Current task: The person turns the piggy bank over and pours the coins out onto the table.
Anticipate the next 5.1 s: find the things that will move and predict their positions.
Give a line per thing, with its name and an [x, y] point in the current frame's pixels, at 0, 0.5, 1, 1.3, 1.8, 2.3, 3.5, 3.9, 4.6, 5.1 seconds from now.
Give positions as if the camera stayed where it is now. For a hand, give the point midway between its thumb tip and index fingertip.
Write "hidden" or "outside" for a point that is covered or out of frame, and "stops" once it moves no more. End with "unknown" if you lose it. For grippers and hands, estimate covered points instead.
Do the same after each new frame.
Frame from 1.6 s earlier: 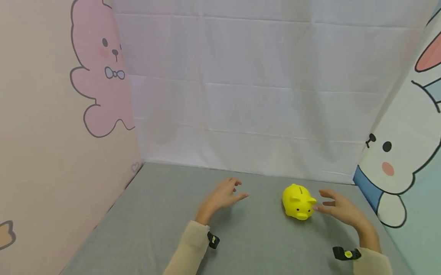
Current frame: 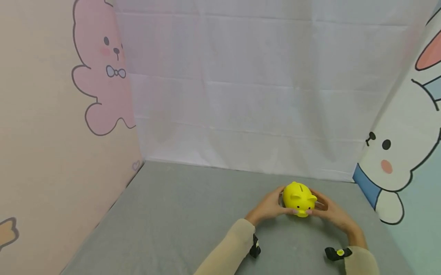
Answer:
yellow piggy bank: [299, 199] [299, 199] [295, 198] [292, 195] [274, 200] [257, 206] [241, 217] [241, 217] [242, 214] [244, 213]
left hand: [291, 198] [291, 197] [288, 195] [283, 194] [265, 197] [248, 203] [232, 214] [232, 215] [233, 208] [235, 202]
right hand: [307, 199] [306, 199] [303, 197] [299, 196] [281, 201] [264, 208] [247, 220] [248, 219] [250, 213] [252, 211]

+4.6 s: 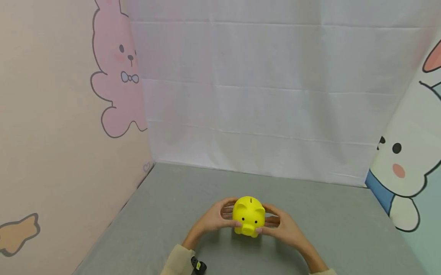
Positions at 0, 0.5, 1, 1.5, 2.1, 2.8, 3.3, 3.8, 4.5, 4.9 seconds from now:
yellow piggy bank: [249, 216] [251, 216] [256, 213] [256, 217] [255, 223] [256, 224] [257, 224] [259, 223] [255, 222] [255, 222]
round black plug: hidden hidden hidden [255, 233] [255, 236] [255, 232] [255, 231] [259, 223] [256, 213] [256, 214]
left hand: [240, 211] [242, 205] [246, 204] stops
right hand: [257, 216] [258, 214] [258, 213] [260, 212] [260, 213] [260, 215] [261, 215] [265, 209] [263, 213] [258, 218]

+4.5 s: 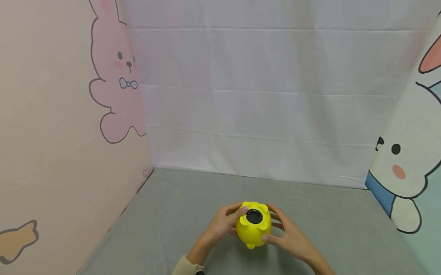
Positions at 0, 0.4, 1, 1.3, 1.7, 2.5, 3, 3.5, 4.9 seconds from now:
yellow piggy bank: [254, 225] [253, 226] [256, 227] [254, 229] [255, 229] [253, 233] [254, 235] [254, 230] [255, 228]
round black plug: [254, 216] [254, 218] [257, 217] [255, 220] [256, 220] [255, 225] [256, 227] [257, 222] [259, 221]
left hand: [247, 206] [247, 207] [251, 220] [252, 226] [252, 227] [251, 229] [253, 232] [254, 226] [256, 224]
right hand: [261, 216] [256, 222] [260, 222] [258, 226] [259, 225] [259, 218] [259, 230] [258, 226] [261, 224]

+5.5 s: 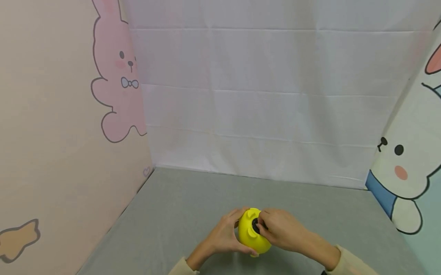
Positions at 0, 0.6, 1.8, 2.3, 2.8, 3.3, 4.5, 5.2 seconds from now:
round black plug: [256, 225] [261, 230] [273, 217] [291, 211] [312, 209] [333, 213] [350, 229] [354, 229]
right hand: [259, 229] [263, 232] [274, 219] [295, 215] [315, 211] [336, 216] [355, 233] [347, 222]

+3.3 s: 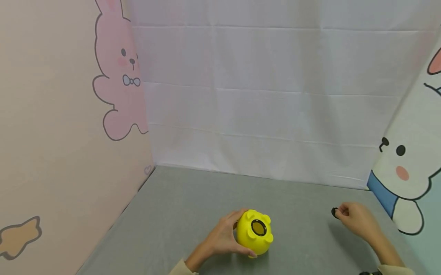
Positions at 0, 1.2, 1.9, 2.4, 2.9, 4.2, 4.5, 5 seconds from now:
round black plug: [335, 212] [351, 228] [355, 229] stops
right hand: [337, 215] [355, 233] [347, 222] [328, 216] [302, 216] [265, 232] stops

